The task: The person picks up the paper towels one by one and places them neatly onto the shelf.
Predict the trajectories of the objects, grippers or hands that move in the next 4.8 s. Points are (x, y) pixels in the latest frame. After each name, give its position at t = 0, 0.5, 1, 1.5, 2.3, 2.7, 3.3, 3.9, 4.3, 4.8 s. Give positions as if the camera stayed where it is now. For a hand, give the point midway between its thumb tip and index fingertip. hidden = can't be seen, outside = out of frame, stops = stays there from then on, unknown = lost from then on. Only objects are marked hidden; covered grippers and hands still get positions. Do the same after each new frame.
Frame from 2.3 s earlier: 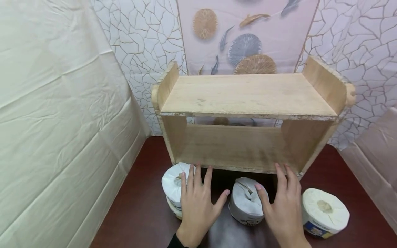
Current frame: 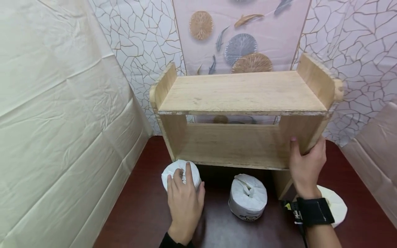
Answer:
white toilet paper roll with cartoon print: (181, 183) (181, 182) (181, 182) (180, 182) (181, 181) (185, 181) (186, 173) (187, 170) (185, 165) (184, 157)
left hand: (199, 172) (200, 171) (199, 170) (197, 172) (197, 178) (200, 180) (199, 173) (199, 167) (196, 162) (195, 155)

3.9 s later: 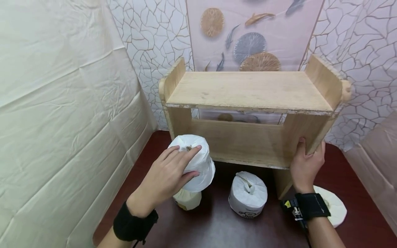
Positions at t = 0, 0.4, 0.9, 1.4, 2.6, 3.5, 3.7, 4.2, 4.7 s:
white toilet paper roll with cartoon print: (192, 163) (191, 158) (190, 150) (189, 143) (188, 115) (194, 85) (194, 81) (195, 72) (196, 72)
left hand: (204, 160) (201, 155) (201, 148) (200, 140) (199, 109) (210, 73) (209, 67) (210, 58) (214, 57)

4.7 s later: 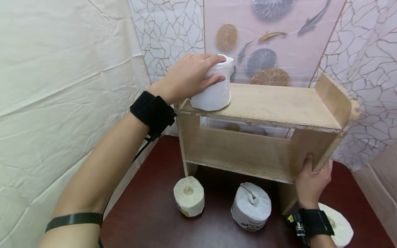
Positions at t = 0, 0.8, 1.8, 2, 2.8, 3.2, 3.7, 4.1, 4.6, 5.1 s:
left hand: (229, 69) (214, 69) (205, 72) (206, 73) (205, 72) (205, 71) (207, 72) (207, 71) (210, 70) (214, 70)

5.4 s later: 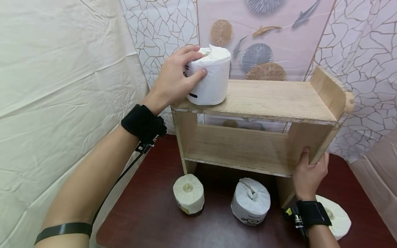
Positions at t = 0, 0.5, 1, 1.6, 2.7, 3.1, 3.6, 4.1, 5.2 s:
left hand: (209, 65) (211, 65) (212, 68) (207, 64) (201, 70) (201, 71) (203, 72) (210, 69) (213, 66)

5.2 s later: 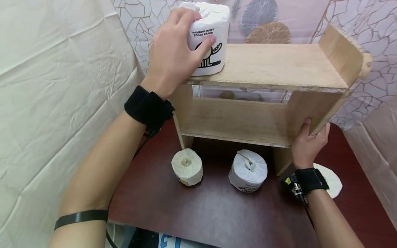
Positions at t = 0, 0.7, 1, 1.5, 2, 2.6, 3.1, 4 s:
left hand: (210, 30) (195, 29) (187, 35) (170, 57) (179, 86) (185, 97) (187, 104) (186, 108)

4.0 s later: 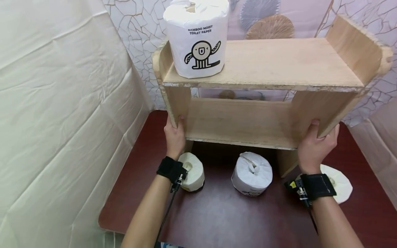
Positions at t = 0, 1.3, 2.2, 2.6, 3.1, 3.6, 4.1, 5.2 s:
cream toilet paper roll with blue label: (329, 185) (329, 185) (329, 185) (329, 185) (327, 197) (329, 198) (330, 197) (340, 198)
right hand: (321, 113) (317, 131) (329, 154) (325, 170) (317, 180) (317, 181) (317, 180) (327, 183)

